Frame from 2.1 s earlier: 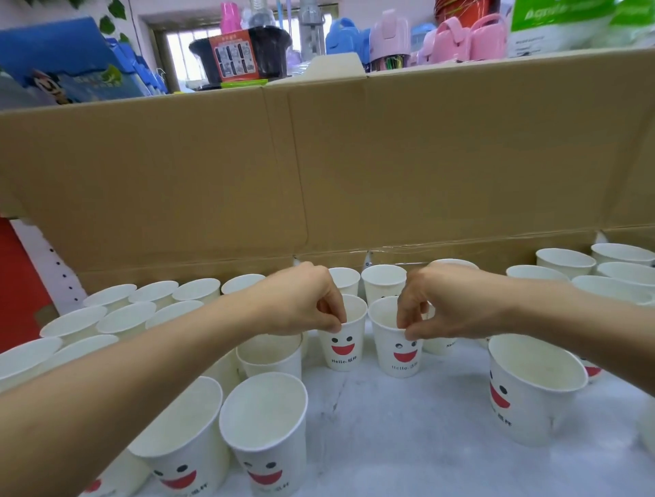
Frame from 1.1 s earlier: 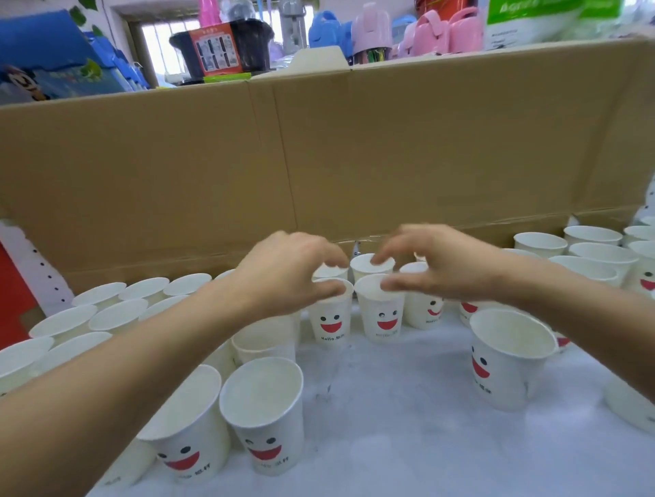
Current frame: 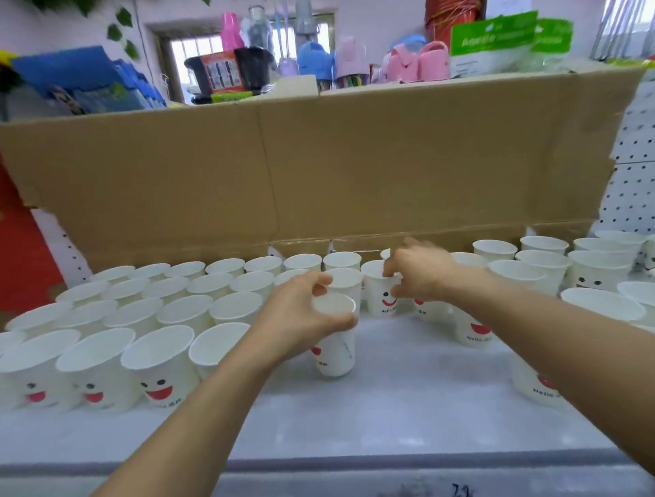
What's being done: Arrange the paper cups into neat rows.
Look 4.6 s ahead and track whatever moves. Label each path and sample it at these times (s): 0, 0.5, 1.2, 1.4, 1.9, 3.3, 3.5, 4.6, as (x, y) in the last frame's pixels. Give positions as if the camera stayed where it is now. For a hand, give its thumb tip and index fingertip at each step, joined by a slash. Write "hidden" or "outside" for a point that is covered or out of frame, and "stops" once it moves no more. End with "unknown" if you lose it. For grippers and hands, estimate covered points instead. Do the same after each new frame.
white smiley paper cup: (334, 336) (303, 340) (285, 338) (286, 335) (287, 334) (294, 316) stops
white smiley paper cup: (381, 288) (378, 259) (347, 335) (347, 327) (341, 327) (346, 311) stops
white smiley paper cup: (539, 377) (539, 377) (539, 377) (539, 377) (539, 377) (539, 377) (559, 353) (322, 377)
white smiley paper cup: hidden hidden (562, 303) (562, 303) (562, 303) (562, 303) outside (389, 376)
left hand: (357, 313)/(335, 270) (331, 316)/(315, 274) (288, 333)/(296, 326) (282, 325)/(296, 318) (291, 328)/(296, 321) (613, 393)/(508, 293) (613, 377)/(525, 296) (324, 372)/(332, 354)
right hand: (396, 286)/(388, 278) (392, 251)/(401, 265) (355, 328)/(348, 331) (351, 317)/(344, 322) (347, 320)/(339, 323) (638, 376)/outside (627, 375)/outside (366, 398)/(403, 307)

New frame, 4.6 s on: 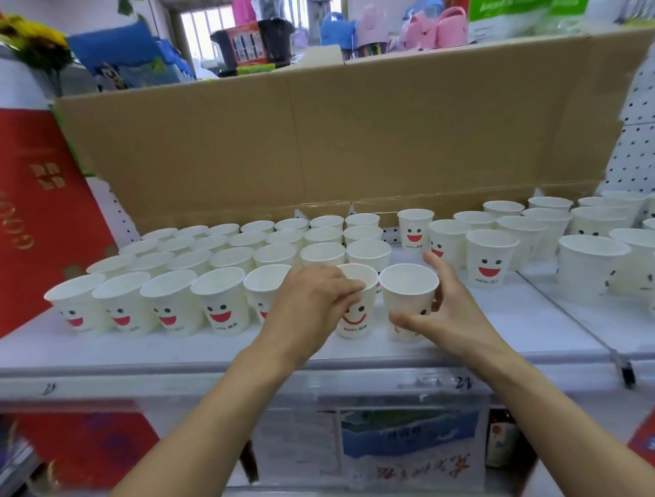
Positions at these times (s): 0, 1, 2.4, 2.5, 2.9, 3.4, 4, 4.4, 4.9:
white smiley paper cup: (354, 300) (326, 298) (315, 295) stops
white smiley paper cup: (408, 299) (376, 295) (370, 288) stops
white smiley paper cup: (414, 227) (414, 227) (414, 227) (414, 227) (414, 227) (420, 223) (409, 225) (408, 223) (416, 214)
white smiley paper cup: (475, 220) (475, 220) (475, 220) (475, 220) (475, 220) (475, 220) (440, 229) (439, 226) (436, 223)
left hand: (356, 294)/(362, 282) (320, 290)/(332, 284) (362, 257)/(370, 237) (381, 238)/(388, 225) (417, 206)/(422, 204) (413, 211)/(411, 219) (406, 216)/(409, 220) (405, 217)/(407, 219) (396, 179)/(403, 181)
right hand: (390, 316)/(421, 247) (364, 315)/(390, 245) (416, 264)/(421, 229) (443, 246)/(442, 222) (452, 215)/(449, 218) (450, 242)/(446, 243) (457, 220)/(467, 216) (446, 217)/(442, 217) (446, 204)/(439, 209)

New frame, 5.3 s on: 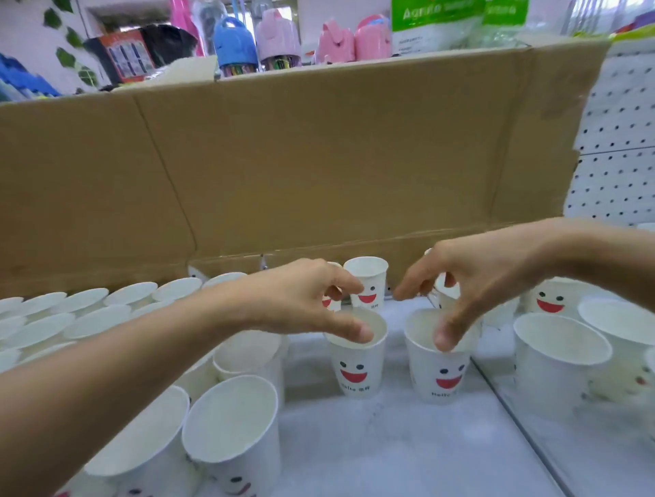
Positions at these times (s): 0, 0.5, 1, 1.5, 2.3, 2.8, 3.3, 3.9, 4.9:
white smiley paper cup: (357, 354) (330, 334) (328, 327) (326, 320) (327, 310) stops
white smiley paper cup: (440, 356) (391, 328) (386, 321) (376, 314) (381, 303) stops
white smiley paper cup: (558, 364) (558, 364) (558, 364) (558, 364) (558, 364) (570, 377) (406, 420) (364, 413) (329, 368)
white smiley paper cup: outside outside outside outside outside outside (562, 414) (462, 394) (394, 356)
left hand: (374, 335)/(370, 292) (351, 331)/(343, 283) (321, 328)/(329, 324) (317, 313)/(326, 313) (569, 393)/(523, 288) (626, 361)/(531, 288) (447, 426)/(416, 324) (364, 395)/(371, 384) (313, 356)/(322, 355)
right hand: (430, 350)/(388, 303) (382, 337)/(366, 282) (391, 315)/(388, 313) (386, 304)/(381, 309) (590, 303)/(548, 274) outside (558, 444)/(510, 323) (475, 399)/(467, 389) (404, 341)/(390, 337)

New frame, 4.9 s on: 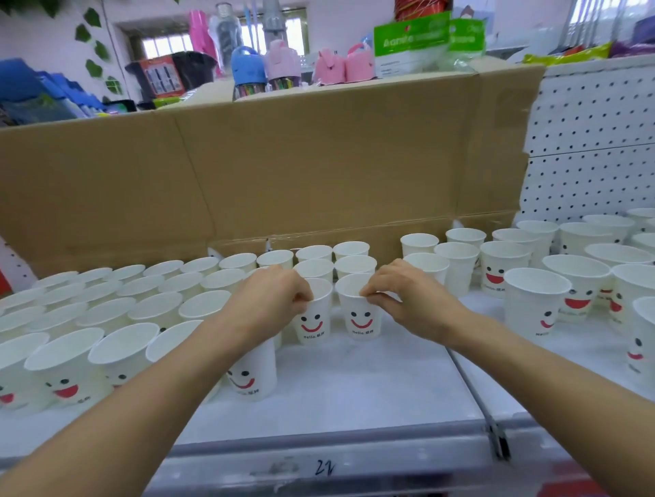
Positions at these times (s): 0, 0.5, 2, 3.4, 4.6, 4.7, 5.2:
white smiley paper cup: (427, 268) (434, 281) (319, 356) (310, 356) hidden hidden hidden
white smiley paper cup: (534, 302) (529, 299) (387, 347) (373, 340) (356, 339) stops
white smiley paper cup: (455, 265) (455, 265) (455, 265) (455, 265) (457, 257) (451, 254) (443, 245)
left hand: (300, 302)/(308, 304) (423, 267)/(429, 267) (305, 349)/(319, 345) (305, 347)/(312, 333) (413, 251)/(417, 248) (410, 253)/(412, 249) (408, 248)/(406, 249)
right hand: (367, 293)/(358, 291) (527, 282)/(517, 258) (374, 369)/(392, 292) (354, 378)/(374, 310) (458, 258)/(460, 259) (454, 256)/(455, 259) (451, 246)/(429, 246)

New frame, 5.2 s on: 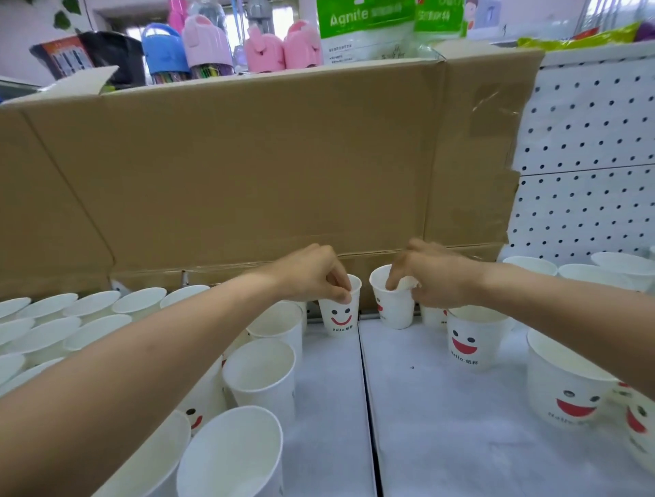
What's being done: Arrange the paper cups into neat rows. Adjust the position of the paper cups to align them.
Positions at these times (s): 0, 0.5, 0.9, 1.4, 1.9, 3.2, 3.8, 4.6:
white smiley paper cup: (476, 335) (476, 335) (476, 335) (476, 335) (457, 343) (337, 339) (338, 333) (340, 325)
white smiley paper cup: (571, 379) (571, 379) (571, 379) (571, 379) (566, 384) (391, 334) (394, 326) (394, 326)
white smiley paper cup: hidden hidden hidden outside outside outside outside (537, 477)
left hand: (351, 295)/(351, 294) (342, 293)/(346, 290) (342, 294)/(348, 292) (409, 290)/(410, 272) (447, 321)/(459, 328) (328, 329)/(338, 333) (510, 481)/(481, 324) outside/(583, 404)
right hand: (411, 292)/(385, 290) (393, 287)/(396, 291) (405, 285)/(406, 290) (436, 267)/(419, 245) (573, 395)/(525, 330) (413, 322)/(400, 332) (537, 382)/(491, 332) outside

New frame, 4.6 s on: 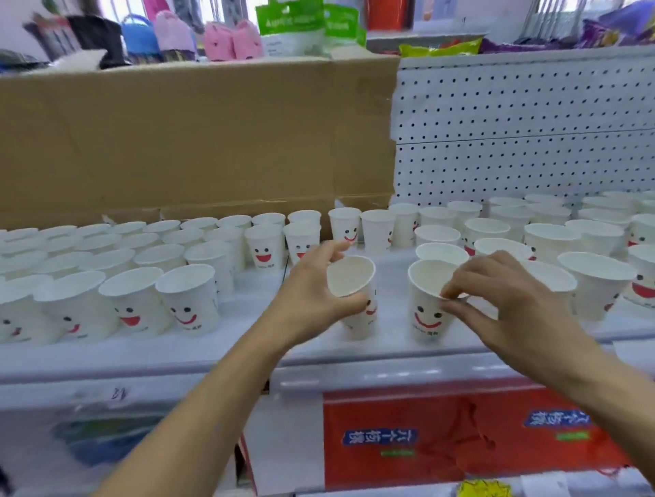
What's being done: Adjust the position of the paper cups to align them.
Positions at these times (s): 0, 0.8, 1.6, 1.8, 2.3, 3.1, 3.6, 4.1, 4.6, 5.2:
white smiley paper cup: (353, 297) (249, 274) (260, 271) (256, 268) (254, 266) (251, 255) stops
white smiley paper cup: (433, 298) (324, 273) (311, 271) (306, 266) (302, 264) (295, 256) stops
white smiley paper cup: hidden (433, 270) (433, 270) (433, 270) (433, 270) (438, 271) (440, 271) (272, 289) (252, 299) (242, 295)
white smiley paper cup: hidden hidden hidden hidden hidden (512, 288) (530, 289) (376, 295) (329, 295) (295, 293)
left hand: (367, 296)/(353, 240) (248, 267)/(263, 218) (250, 266)/(253, 264) (249, 259)/(252, 261) (251, 259)/(254, 260) (372, 260)/(359, 201) (471, 270)/(420, 229) (286, 301)/(280, 251) (267, 297)/(273, 275) (243, 290)/(250, 276)
right hand: (443, 310)/(446, 305) (300, 282)/(328, 222) (291, 282)/(312, 243) (288, 277)/(308, 247) (286, 283)/(305, 251) (381, 251)/(383, 230) (496, 295)/(549, 243) (357, 306)/(368, 248) (309, 322)/(348, 247) (278, 313)/(309, 250)

